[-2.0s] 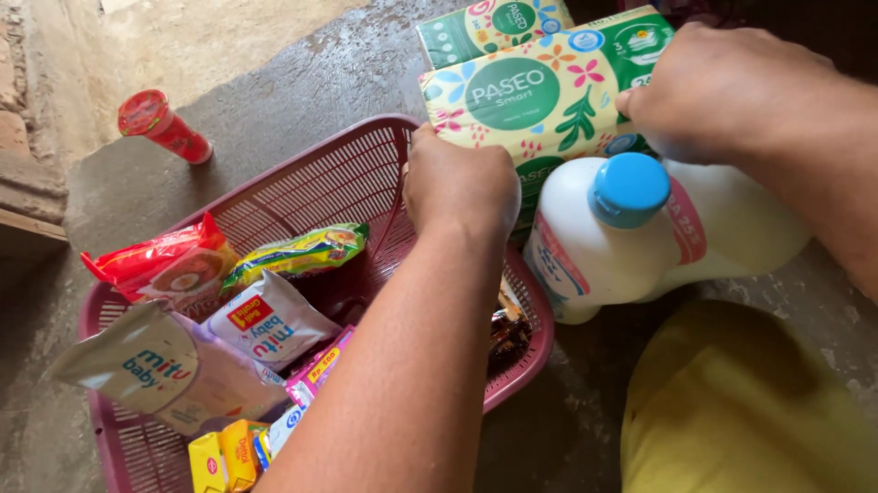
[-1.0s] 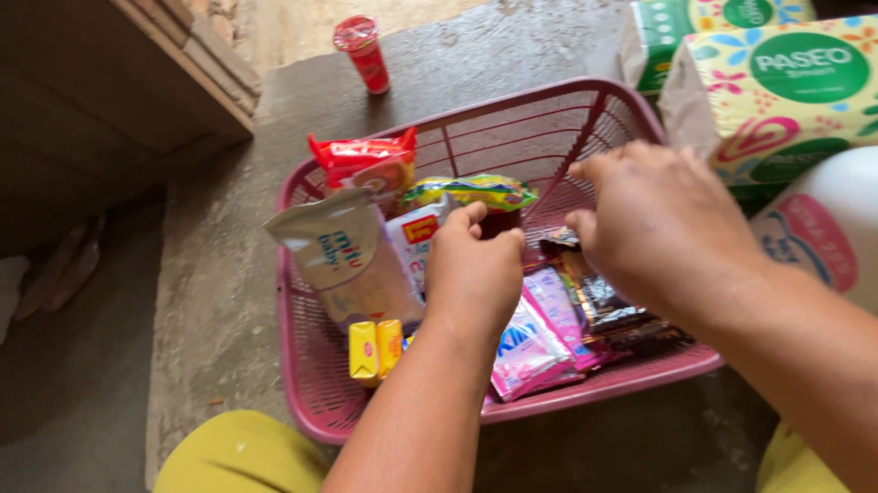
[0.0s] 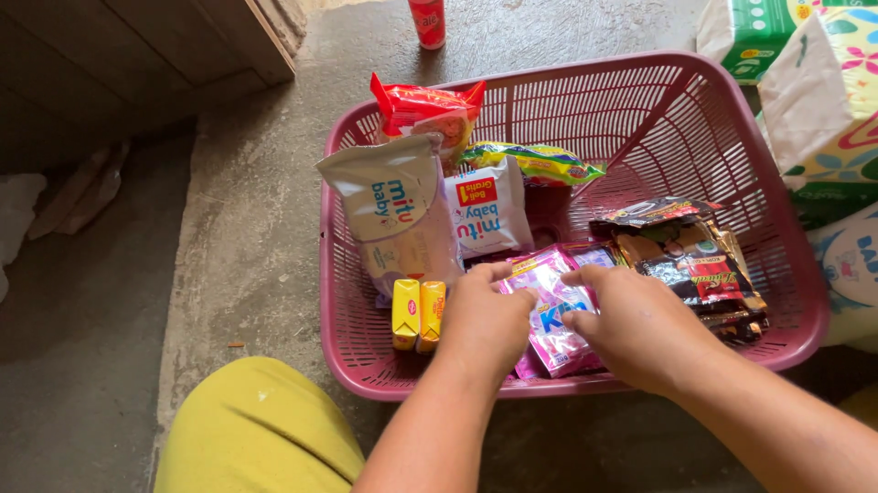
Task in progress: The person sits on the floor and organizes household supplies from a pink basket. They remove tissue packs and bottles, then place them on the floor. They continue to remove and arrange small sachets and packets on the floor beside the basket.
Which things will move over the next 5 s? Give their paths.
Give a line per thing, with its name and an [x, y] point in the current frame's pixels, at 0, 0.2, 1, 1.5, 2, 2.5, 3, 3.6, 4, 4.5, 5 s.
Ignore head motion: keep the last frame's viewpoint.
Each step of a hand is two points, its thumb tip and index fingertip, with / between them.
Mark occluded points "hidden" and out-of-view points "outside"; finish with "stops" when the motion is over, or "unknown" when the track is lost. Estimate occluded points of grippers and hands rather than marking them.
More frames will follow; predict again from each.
pink plastic basket: [562, 233] [562, 233] [562, 233] [562, 233] [562, 233] [562, 233] [554, 238] [591, 240] [610, 231] stops
black coffee sachet with cup picture: [686, 267] [686, 267] [655, 251] [713, 244] [769, 279] [846, 281] [785, 254] [877, 245] outside [831, 279] [833, 295]
left hand: [536, 294]/[511, 268] [571, 304]/[547, 274] [638, 269]/[606, 243] [732, 299]/[685, 260] [751, 270]/[736, 255] [819, 288]/[816, 261] [737, 262]/[734, 229] [814, 259]/[810, 225] [824, 257]/[829, 221] [873, 265]/[863, 219] [816, 263]/[792, 229]
right hand: [558, 318]/[570, 277] [587, 317]/[599, 275] [672, 252]/[658, 229] [754, 281]/[727, 247] [862, 329]/[856, 313] [874, 346]/[851, 333] [783, 339]/[794, 284] [796, 344]/[767, 304] outside/[876, 245] [860, 286]/[854, 266] [834, 262]/[860, 216]

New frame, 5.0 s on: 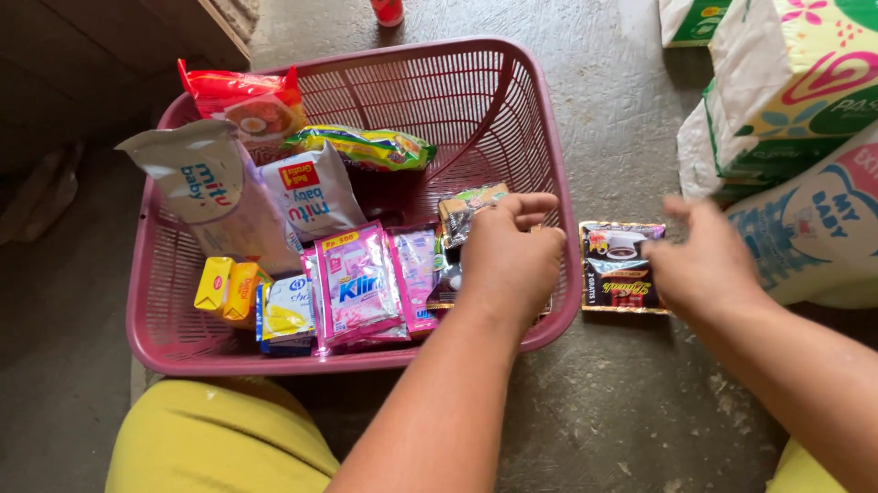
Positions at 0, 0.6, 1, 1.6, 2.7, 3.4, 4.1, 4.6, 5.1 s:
black and tan coffee sachet with woman's picture: [469, 212] [469, 212] [459, 235] [460, 266] [636, 244] [644, 285] stops
black coffee sachet with cup picture: [447, 281] [447, 281] [447, 281] [447, 281] [447, 281] [447, 281] [471, 246] [468, 273] [470, 264]
left hand: [556, 236]/[552, 205] [399, 269]/[383, 242] [441, 259]/[424, 238] [438, 266]/[434, 262] [658, 268]/[621, 259] [458, 219]/[433, 180] [464, 266]/[449, 255] [445, 284]/[441, 266] [444, 281]/[430, 248]
right hand: [646, 237]/[671, 189] [459, 274]/[461, 214] [467, 279]/[472, 236] [473, 297]/[487, 232] [647, 284]/[642, 246] [542, 233]/[533, 183] [480, 295]/[482, 237] [489, 302]/[488, 254] [486, 300]/[493, 249]

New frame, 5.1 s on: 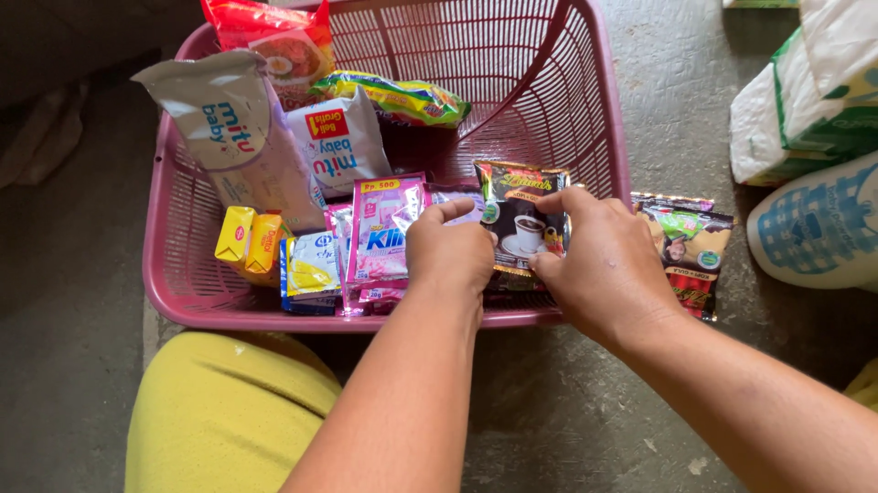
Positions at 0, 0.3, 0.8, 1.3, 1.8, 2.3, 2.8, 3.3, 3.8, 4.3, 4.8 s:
black coffee sachet with cup picture: [523, 219] [565, 190] [793, 168] [773, 197] [732, 218] [711, 227] [675, 241] stops
black and tan coffee sachet with woman's picture: hidden [550, 233] [550, 233] [550, 233] [550, 233] [550, 233] [550, 233] [535, 230] [530, 226] [674, 161] [704, 192]
left hand: [491, 237]/[474, 203] [524, 217]/[505, 166] [747, 202]/[705, 147] [769, 172]/[712, 211] [734, 197]/[709, 227] [725, 147]/[764, 169] [525, 173]/[530, 193] [503, 233]/[485, 244] [504, 234]/[508, 237] [662, 165]/[619, 143] [732, 214]/[699, 221]
right hand: [539, 258]/[549, 203] [578, 231]/[595, 179] [768, 218]/[788, 182] [761, 241]/[768, 222] [714, 276]/[737, 241] [709, 183]/[727, 173] [560, 212]/[575, 164] [522, 253]/[532, 210] [536, 259]/[527, 209] [674, 193]/[692, 143] [723, 223]/[731, 189]

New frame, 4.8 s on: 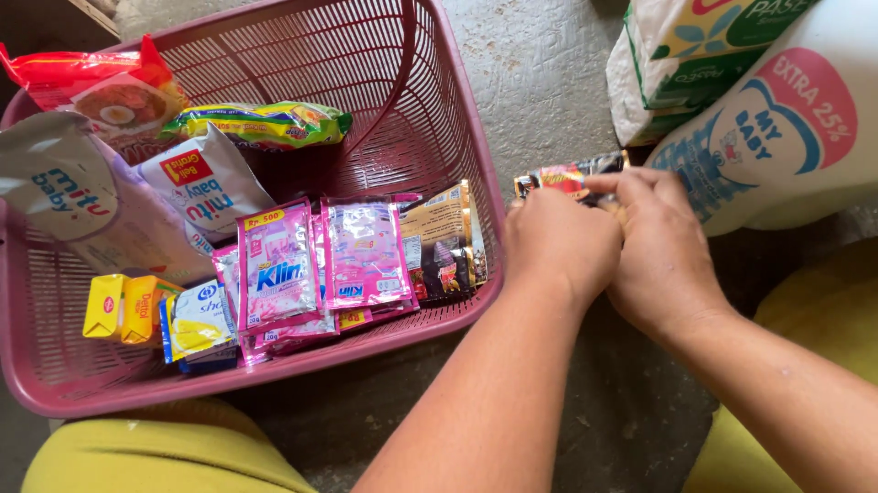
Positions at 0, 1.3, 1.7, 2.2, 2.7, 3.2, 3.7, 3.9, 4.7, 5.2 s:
black and tan coffee sachet with woman's picture: [573, 189] hidden [582, 245] [582, 245] [582, 245] [582, 245] [582, 245] hidden hidden hidden
coffee sachet with blue-shirted figure: [442, 244] [442, 244] [442, 244] [403, 241] [416, 224] [403, 223] [384, 189] [443, 148] [579, 205] [567, 207]
left hand: [595, 212]/[574, 220] [425, 193]/[415, 167] [364, 271]/[358, 265] [402, 272]/[402, 278] [417, 253]/[434, 248] [402, 240]/[421, 258] [401, 218]/[422, 201] [443, 181]/[466, 163] [598, 235]/[574, 239] [585, 275]/[564, 235]
right hand: [591, 221]/[594, 184] [476, 193]/[465, 122] [393, 309]/[400, 244] [405, 310]/[408, 267] [393, 292]/[383, 239] [396, 275]/[397, 206] [400, 253]/[395, 198] [495, 192]/[521, 133] [617, 238]/[619, 215] [584, 258]/[595, 222]

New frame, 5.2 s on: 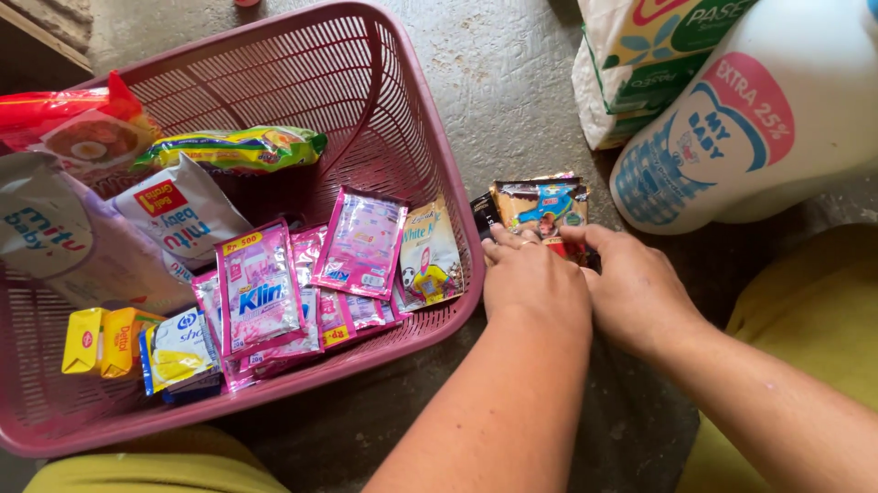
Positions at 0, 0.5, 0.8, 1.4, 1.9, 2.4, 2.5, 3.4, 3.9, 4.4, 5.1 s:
coffee sachet with blue-shirted figure: [542, 216] [553, 233] [553, 233] [553, 233] [553, 233] [553, 233] [553, 233] hidden hidden hidden hidden
White Koffie sachet: [429, 255] [429, 255] [429, 255] [408, 263] [392, 283] [396, 271] [391, 269] [547, 204] [544, 229] [548, 237] [548, 237]
pink So Klin detergent sachet: [361, 242] [361, 242] [361, 242] [361, 242] [361, 242] [361, 242] [361, 242] [361, 242] [361, 242] [361, 242] [339, 226]
left hand: [561, 284]/[540, 245] [505, 233]/[496, 212] [401, 259]/[383, 238] [373, 272]/[400, 287] [356, 257]/[386, 268] [358, 259]/[388, 270] [362, 263]/[392, 272] [488, 224]/[480, 210] [565, 286]/[550, 272] [549, 251]/[537, 222] [301, 254]/[292, 224]
right hand: [557, 268]/[568, 231] [554, 206]/[547, 164] [414, 249]/[404, 217] [369, 306]/[382, 262] [359, 309]/[366, 261] [389, 304]/[375, 259] [380, 300]/[367, 255] [573, 234]/[570, 206] [553, 280]/[570, 251] [543, 240]/[576, 201] [344, 278]/[343, 240]

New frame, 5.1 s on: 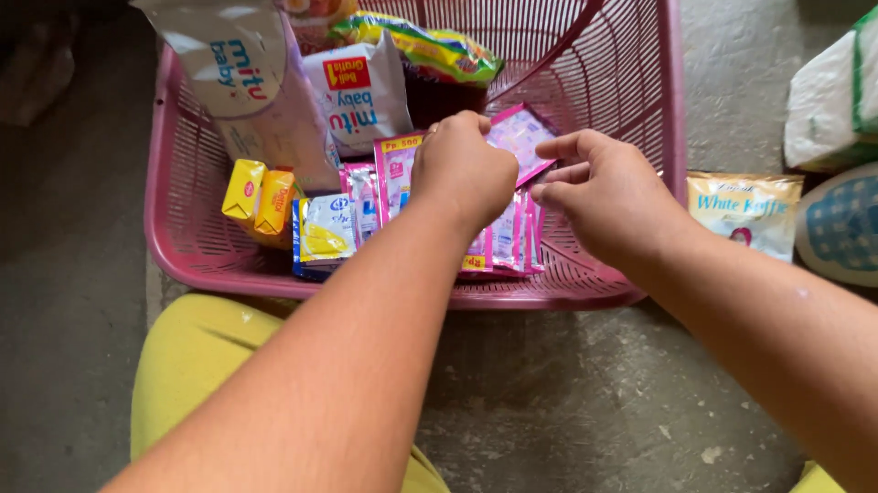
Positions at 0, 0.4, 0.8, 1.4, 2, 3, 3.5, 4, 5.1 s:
pink So Klin detergent sachet: [520, 142] [523, 147] [531, 153] [534, 169] [540, 210] [796, 34] [760, 65] [722, 96] [722, 96]
pink So Klin detergent sachet: [397, 175] [397, 175] [397, 175] [397, 175] [397, 175] [397, 175] [397, 175] [397, 175] [450, 188]
left hand: [488, 157]/[480, 125] [501, 193]/[480, 174] [507, 221]/[488, 187] [527, 180]/[527, 172] [540, 147]/[547, 157] [771, 83]/[772, 34] [795, 115]/[731, 109] [763, 102]/[736, 116] [417, 191]/[404, 176]
right hand: [536, 194]/[539, 156] [506, 214]/[501, 170] [528, 209]/[514, 180] [572, 195]/[581, 179] [595, 237]/[582, 199] [818, 88]/[812, 69] [782, 131]/[774, 87] [723, 122]/[741, 84] [481, 221]/[494, 198]

